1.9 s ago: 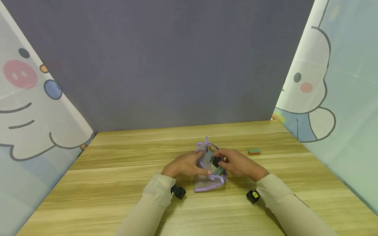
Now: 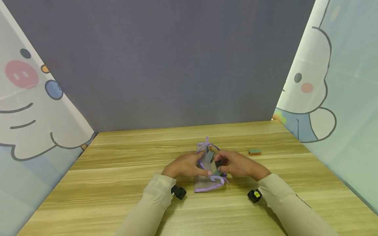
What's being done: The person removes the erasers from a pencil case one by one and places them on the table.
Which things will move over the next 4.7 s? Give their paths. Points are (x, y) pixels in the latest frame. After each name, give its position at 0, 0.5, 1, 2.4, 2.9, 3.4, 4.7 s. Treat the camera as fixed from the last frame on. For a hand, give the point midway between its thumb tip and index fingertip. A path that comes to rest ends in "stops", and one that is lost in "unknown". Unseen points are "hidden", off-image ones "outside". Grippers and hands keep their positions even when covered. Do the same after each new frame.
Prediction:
black eraser: (219, 163) (219, 162) (219, 158) (228, 150) (232, 147) (235, 146) (240, 145)
right hand: (218, 168) (217, 166) (217, 162) (228, 152) (232, 150) (235, 148) (240, 147)

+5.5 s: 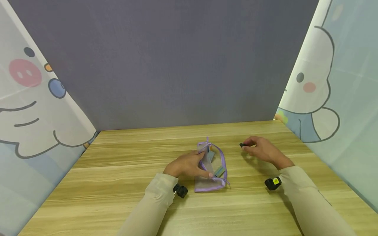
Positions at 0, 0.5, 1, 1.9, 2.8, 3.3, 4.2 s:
black eraser: (243, 145) (244, 145) (246, 146) (244, 147) (244, 148) (244, 153) (244, 153)

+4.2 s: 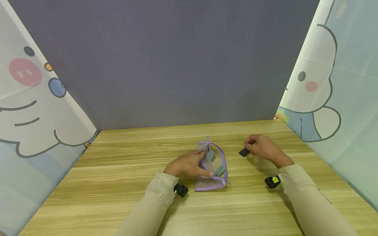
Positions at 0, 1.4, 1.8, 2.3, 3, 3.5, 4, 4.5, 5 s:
right hand: (246, 147) (234, 152) (230, 155) (227, 159) (219, 171) (217, 176) stops

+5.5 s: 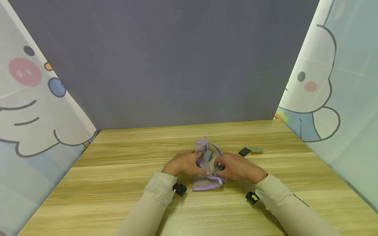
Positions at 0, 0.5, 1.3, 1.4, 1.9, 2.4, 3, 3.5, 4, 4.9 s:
gray and blue eraser: (217, 170) (218, 169) (219, 169) (218, 169) (219, 168) (219, 164) (221, 161) (222, 156) (220, 152) (228, 148)
right hand: (215, 176) (216, 176) (217, 174) (217, 175) (218, 172) (220, 168) (222, 164) (223, 159) (223, 154) (232, 149)

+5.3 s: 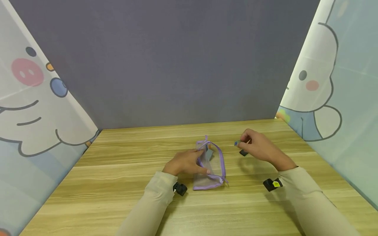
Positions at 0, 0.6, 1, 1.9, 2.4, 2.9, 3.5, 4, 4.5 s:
gray and blue eraser: (237, 144) (244, 141) (248, 142) (257, 150) (259, 152) (260, 153) stops
right hand: (241, 145) (248, 144) (253, 144) (261, 150) (262, 153) (264, 153) stops

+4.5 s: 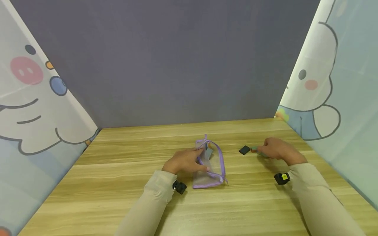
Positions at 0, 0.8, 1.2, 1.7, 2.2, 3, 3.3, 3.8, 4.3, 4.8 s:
right hand: (264, 154) (263, 153) (264, 152) (262, 146) (256, 147) (232, 147) (225, 146) (219, 148) (213, 149) (209, 154)

